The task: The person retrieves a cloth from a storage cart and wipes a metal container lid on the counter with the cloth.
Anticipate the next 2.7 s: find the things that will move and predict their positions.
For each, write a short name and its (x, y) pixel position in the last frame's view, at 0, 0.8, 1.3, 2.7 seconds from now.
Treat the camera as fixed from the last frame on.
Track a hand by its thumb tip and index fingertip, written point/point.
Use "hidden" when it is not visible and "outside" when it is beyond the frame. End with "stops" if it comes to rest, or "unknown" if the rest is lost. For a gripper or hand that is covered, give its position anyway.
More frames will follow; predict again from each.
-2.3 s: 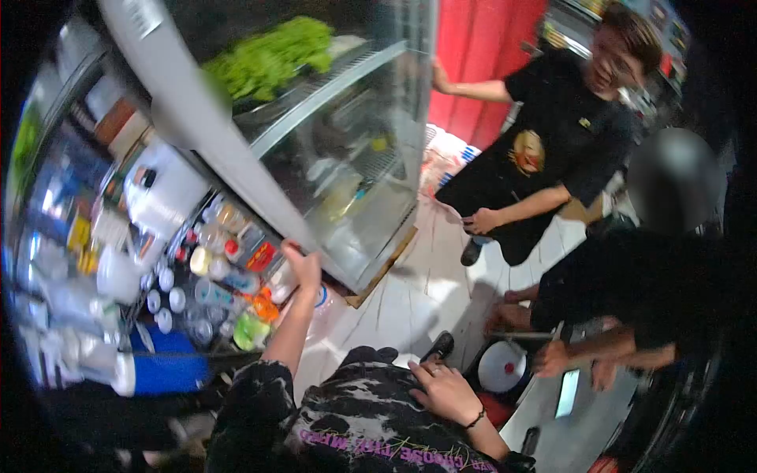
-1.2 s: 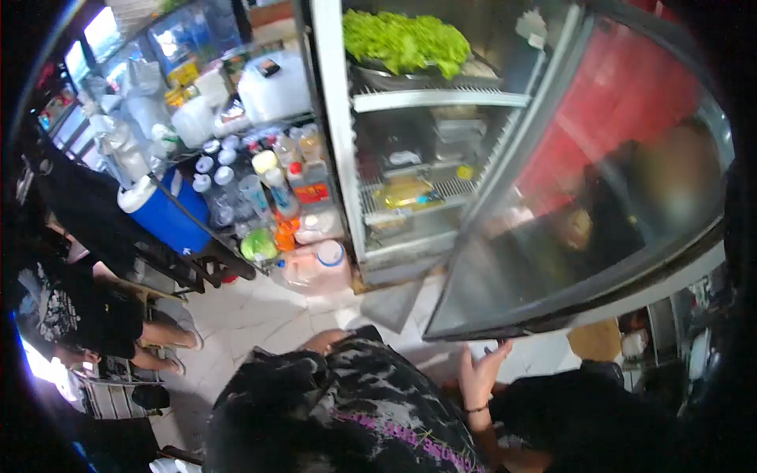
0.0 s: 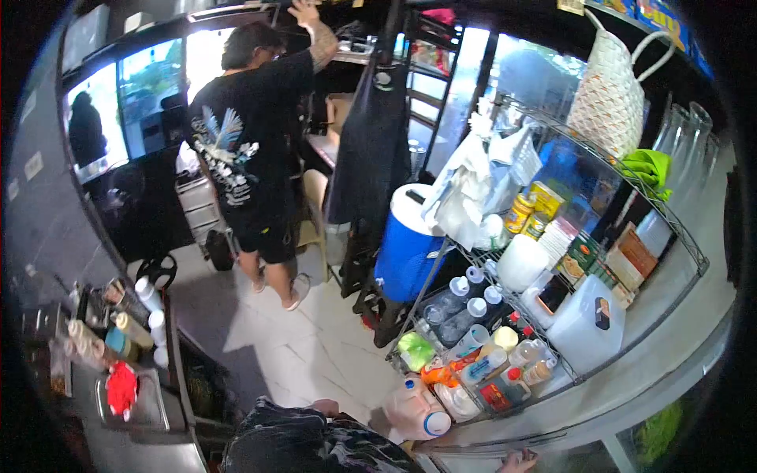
glass refrigerator door: (639, 438) (647, 415) hidden hidden
left hand: (334, 416)/(331, 414) (356, 455)/(351, 459) (344, 454)/(342, 446) (263, 401)/(262, 404)
right hand: (516, 453)/(527, 451) outside (398, 430)/(400, 431) (204, 190)/(185, 189)

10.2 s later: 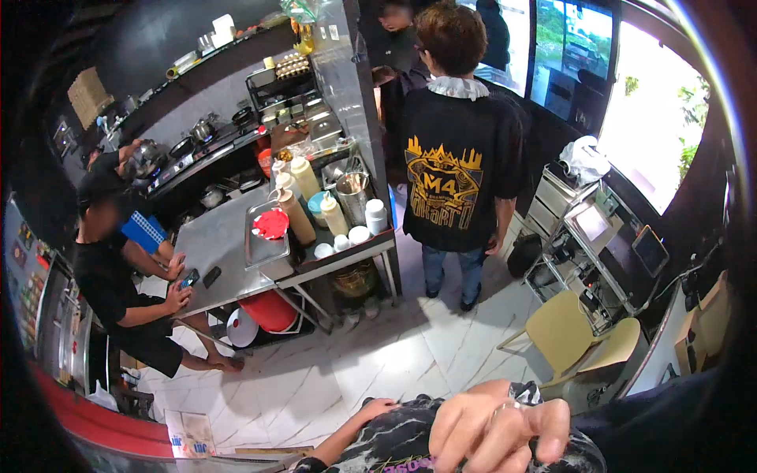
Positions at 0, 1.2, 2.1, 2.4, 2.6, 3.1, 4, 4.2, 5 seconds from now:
red and white cloth: (271, 223) (271, 223) (271, 223) (271, 223) (271, 223) (271, 223) (267, 221) (260, 228) (250, 238)
left hand: (398, 406)/(395, 407) (363, 408)/(363, 406) (356, 410)/(355, 409) (352, 405)/(353, 405) (344, 403)/(345, 404) (290, 391)/(291, 391) (244, 277)/(251, 278) (245, 268)/(250, 269) (249, 268)/(251, 273)
right hand: outside outside (398, 386)/(387, 378) (438, 390)/(437, 387) (448, 388)/(449, 386) (347, 347)/(348, 346) (257, 227)/(258, 215) (252, 226)/(249, 220) (244, 239)/(236, 240)

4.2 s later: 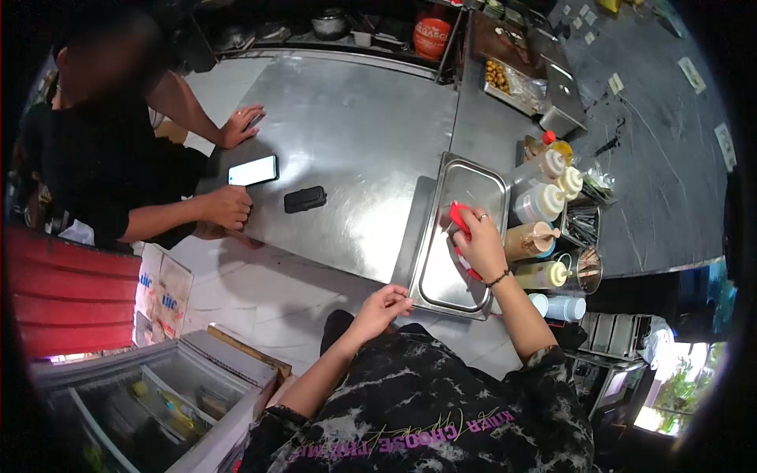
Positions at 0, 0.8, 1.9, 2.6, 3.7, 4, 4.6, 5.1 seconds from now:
red and white cloth: (466, 236) (439, 238) (437, 229) (443, 257) (477, 202) (457, 267) (497, 322) (477, 296)
left hand: (408, 300)/(410, 295) (411, 298)/(409, 304) (411, 296)/(405, 302) (411, 298)/(406, 302) (412, 297)/(404, 303) (412, 299)/(405, 302) (420, 273)/(405, 287) (400, 274)/(387, 288)
right hand: (462, 233)/(462, 216) (438, 251)/(421, 243) (434, 239)/(418, 228) (433, 275)/(415, 248) (459, 193)/(475, 175) (437, 269)/(436, 246) (496, 316)/(501, 305) (488, 288)/(491, 278)

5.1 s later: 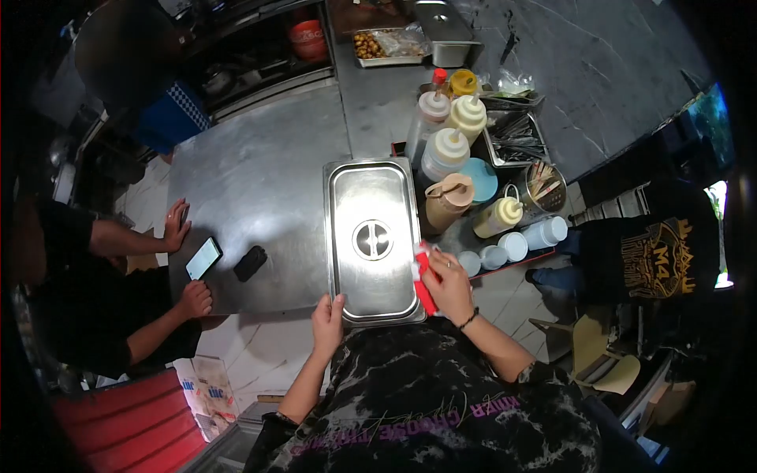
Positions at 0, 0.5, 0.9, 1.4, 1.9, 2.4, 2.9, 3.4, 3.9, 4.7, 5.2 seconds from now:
red and white cloth: (425, 280) (430, 296) (414, 249) (382, 197) (413, 271) (373, 180) (403, 247) (397, 234) (435, 307) (434, 323) (379, 321)
steel container with lid: (373, 240) (373, 240) (366, 245) (353, 243) (356, 243) (355, 243) (355, 242) (356, 243) (374, 224) (382, 218) (382, 218)
left hand: (339, 295)/(336, 312) (340, 295)/(337, 312) (337, 303)/(331, 318) (336, 304)/(334, 319) (341, 304)/(341, 315) (338, 304)/(342, 308) (338, 304)/(341, 310) (338, 303)/(343, 308) (344, 279)/(343, 293) (323, 286)/(333, 298) (285, 320)/(292, 330)
right hand: (426, 270)/(426, 258) (430, 284)/(428, 269) (416, 234)/(413, 223) (383, 185)/(378, 176) (413, 256)/(409, 243) (377, 168)/(374, 167) (404, 233)/(399, 218) (399, 219)/(394, 212) (436, 295)/(432, 281) (425, 322)/(420, 308) (370, 329)/(352, 314)

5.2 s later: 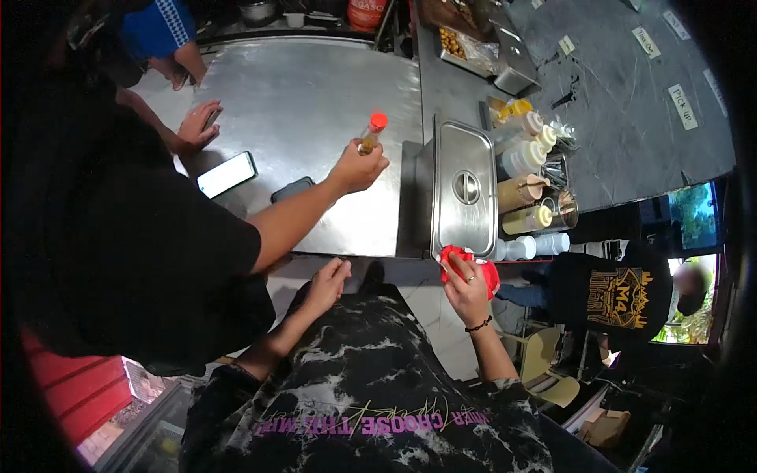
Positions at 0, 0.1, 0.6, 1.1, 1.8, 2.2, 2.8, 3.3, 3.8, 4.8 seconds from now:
red and white cloth: (468, 272) (460, 269) (467, 218) (464, 224) (446, 146) (449, 210) (457, 179) stops
left hand: (347, 262)/(346, 276) (345, 263)/(344, 277) (348, 252)/(344, 262) (432, 247)/(424, 250) (438, 249)/(431, 254) (439, 250)/(430, 255) (438, 250)/(428, 253) (439, 249)/(430, 252) (440, 249)/(430, 252) (245, 97)/(245, 107)
right hand: (450, 281)/(445, 261) (440, 279)/(435, 259) (454, 218)/(460, 196) (455, 235)/(451, 219) (426, 156)/(425, 151) (438, 226)/(433, 211) (448, 175)/(447, 159) (448, 183)/(447, 167) stops

